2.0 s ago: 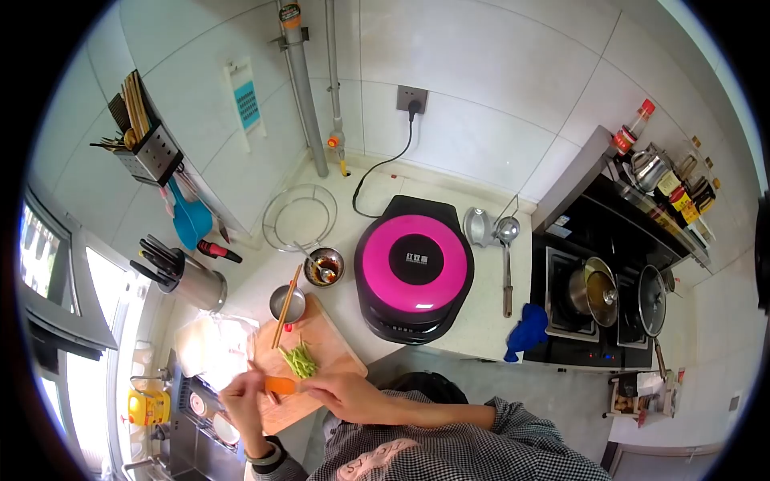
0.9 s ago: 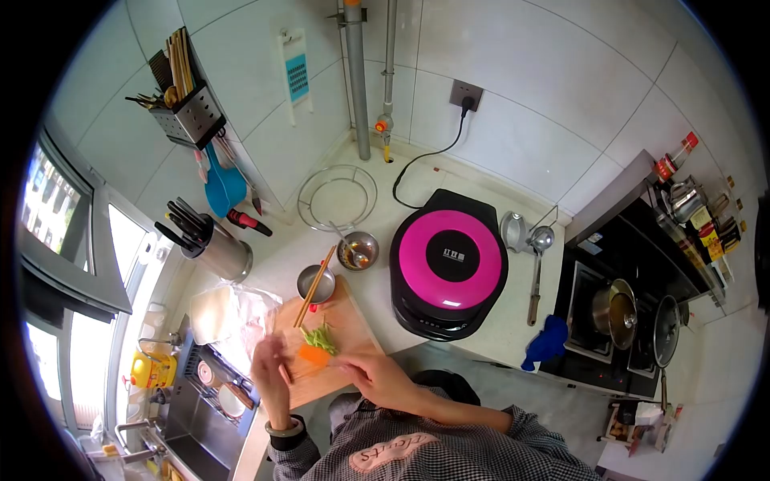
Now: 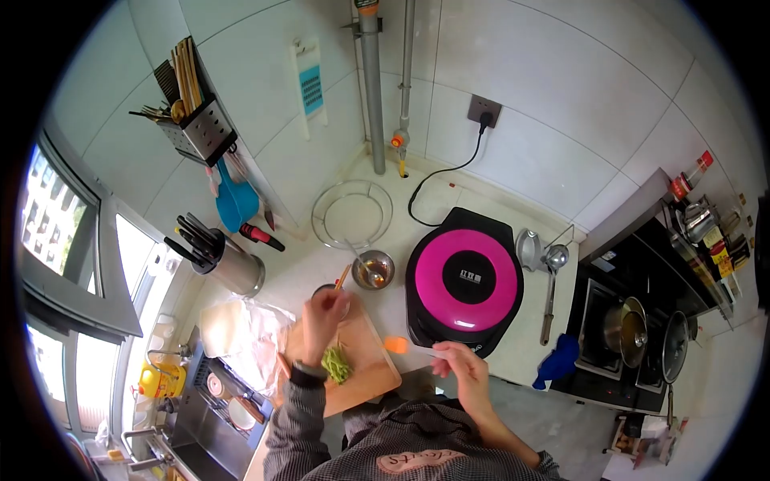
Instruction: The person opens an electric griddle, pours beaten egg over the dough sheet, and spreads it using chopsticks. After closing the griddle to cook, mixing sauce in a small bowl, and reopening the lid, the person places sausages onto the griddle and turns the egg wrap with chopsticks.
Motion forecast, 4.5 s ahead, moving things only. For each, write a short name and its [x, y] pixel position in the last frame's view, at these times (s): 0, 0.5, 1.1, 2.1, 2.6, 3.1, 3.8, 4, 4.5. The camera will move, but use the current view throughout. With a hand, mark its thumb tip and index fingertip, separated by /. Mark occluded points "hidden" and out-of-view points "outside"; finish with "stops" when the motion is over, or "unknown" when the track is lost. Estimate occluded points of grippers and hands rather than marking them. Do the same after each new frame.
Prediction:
orange silicone basting brush: [420, 350] [457, 356] [444, 350] [453, 356] [453, 359] [453, 361] [511, 372] [518, 373] [527, 357]
left hand: [345, 296]/[344, 298] [351, 248]/[343, 247] [344, 251]/[343, 247] [354, 259]/[353, 255] [342, 245]/[341, 242] [339, 247]/[339, 242] [448, 364]/[452, 347] [453, 367]/[455, 348] [457, 365]/[459, 351]
right hand: [450, 353]/[436, 349] [490, 356]/[473, 356] [477, 351]/[460, 352] [485, 357]/[469, 357] [485, 359]/[469, 360] [485, 362]/[469, 363] [540, 377]/[525, 375] [547, 379]/[532, 376] [557, 359]/[542, 356]

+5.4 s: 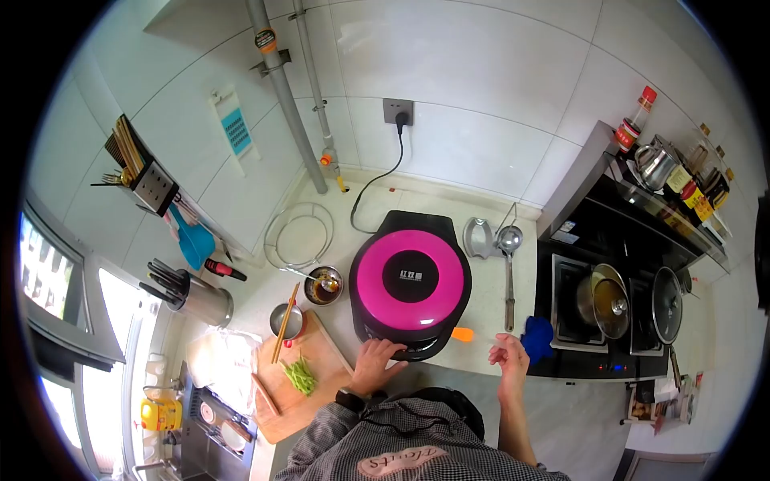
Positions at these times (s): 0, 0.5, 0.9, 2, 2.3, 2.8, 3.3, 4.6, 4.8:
orange silicone basting brush: [484, 340] [479, 349] [479, 353] hidden hidden hidden [472, 356] stops
right hand: [512, 338]/[498, 339] [508, 353]/[496, 352] [508, 357]/[494, 355] unknown

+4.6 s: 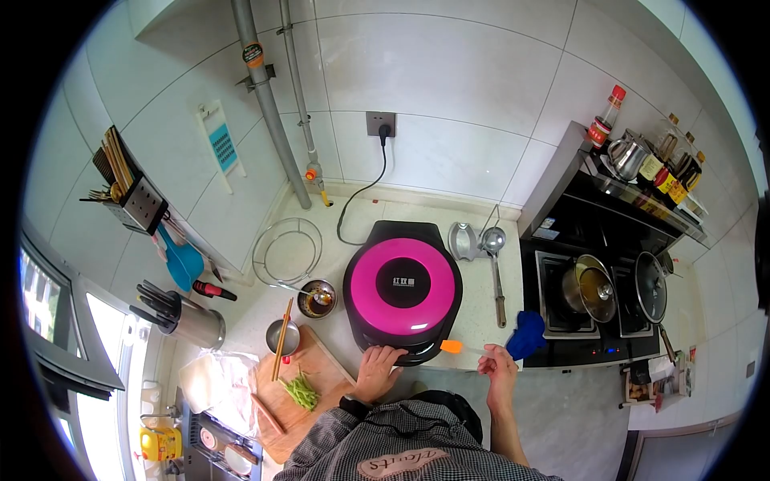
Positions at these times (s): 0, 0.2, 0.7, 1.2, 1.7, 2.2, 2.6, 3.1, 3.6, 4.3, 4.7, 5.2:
orange silicone basting brush: [473, 351] [473, 351] [473, 350] [471, 349] [501, 335] [451, 315] [334, 340] [287, 328] stops
pair of wooden chopsticks: [282, 339] [282, 339] [282, 339] [282, 339] [283, 335] [280, 334] [269, 335] [251, 344] [259, 341] [428, 319] [500, 340] [513, 342]
pink and black griddle lid: [403, 284] [403, 284] [403, 284] [403, 284] [403, 284] [403, 284] [403, 284] [403, 284] [403, 284] [403, 284] [402, 284] [420, 208]

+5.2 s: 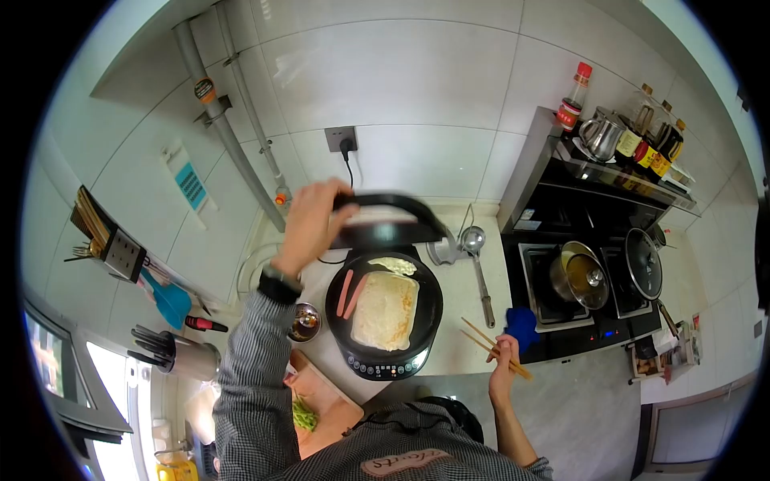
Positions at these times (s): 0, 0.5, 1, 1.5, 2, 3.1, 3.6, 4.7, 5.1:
pair of wooden chopsticks: [496, 349] [484, 333] [449, 303] [428, 289] [439, 340] [437, 290] [426, 273] [425, 296] [414, 319]
pink and black griddle lid: [385, 224] [378, 178] stops
rectangular egg wrap: [385, 310] [385, 310] [385, 308] [382, 285] [386, 311] [386, 317] stops
strip of cooked egg: [393, 265] [393, 265] [393, 265] [393, 265] [393, 265] [393, 265] [387, 263] [383, 308] [375, 319]
left hand: [351, 209]/[345, 191] [356, 115]/[359, 102] [334, 211]/[338, 198] [272, 377]/[273, 371] [281, 383]/[280, 374] [307, 381]/[309, 375] [300, 389]/[302, 382] [300, 398]/[301, 390] [306, 397]/[306, 388]
right hand: [507, 343]/[496, 342] [500, 339]/[486, 336] [458, 303]/[450, 304] [456, 286]/[445, 290] [454, 331]/[447, 336] [448, 286]/[444, 286] [433, 267]/[431, 269] [443, 283]/[440, 288] [434, 309]/[428, 313]

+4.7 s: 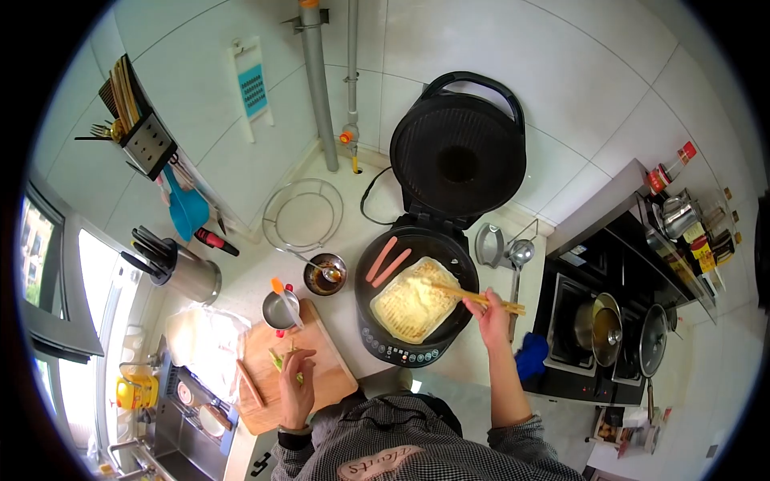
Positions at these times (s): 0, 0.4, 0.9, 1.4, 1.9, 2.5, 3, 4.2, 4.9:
pair of wooden chopsticks: [475, 298] [460, 319] [485, 285] [492, 303] [491, 295] [488, 298] [493, 323] [465, 299] [459, 322]
left hand: [308, 365]/[313, 356] [315, 365]/[319, 356] [313, 367]/[317, 360] [315, 368]/[319, 359] [343, 361]/[348, 355] [355, 358]/[361, 354] [345, 361]/[351, 355] unknown
right hand: [492, 290]/[486, 293] [477, 314]/[467, 314] [491, 278]/[487, 279] [497, 293]/[490, 296] [500, 290]/[492, 291] [495, 293]/[489, 293] [500, 318]/[495, 319] [475, 303]/[469, 302] [473, 323]/[468, 321]

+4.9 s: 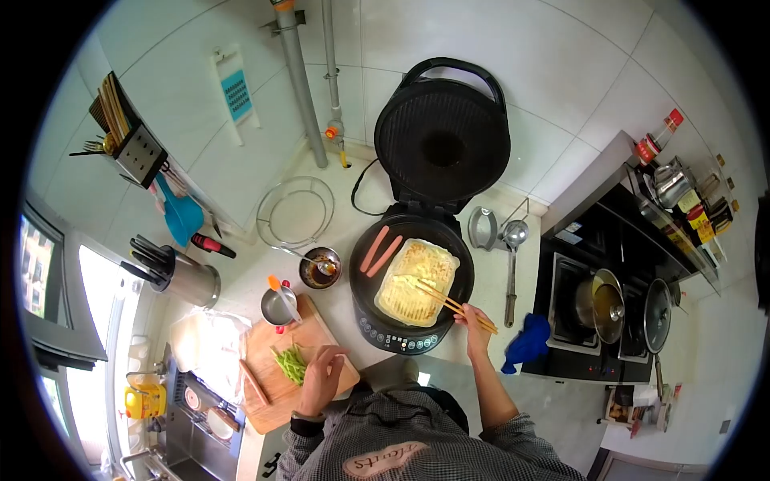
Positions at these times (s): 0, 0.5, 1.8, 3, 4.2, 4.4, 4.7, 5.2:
pair of wooden chopsticks: [455, 305] [445, 320] [405, 273] [388, 280] [390, 273] [405, 265] [428, 258] [416, 275]
pink sausage strip: [385, 256] [385, 256] [379, 254] [369, 257] [359, 254] stops
left hand: [340, 359]/[345, 353] [339, 360]/[343, 353] [328, 366]/[332, 359] [317, 371]/[321, 365] [317, 374]/[321, 367] [313, 374]/[316, 368] [315, 372]/[319, 366] [319, 374]/[322, 366]
right hand: [470, 305]/[465, 305] [455, 318]/[451, 319] [405, 268]/[403, 268] [383, 273]/[382, 273] [386, 270]/[387, 271] [412, 260]/[408, 264] [444, 254]/[435, 256] [417, 270]/[417, 271]

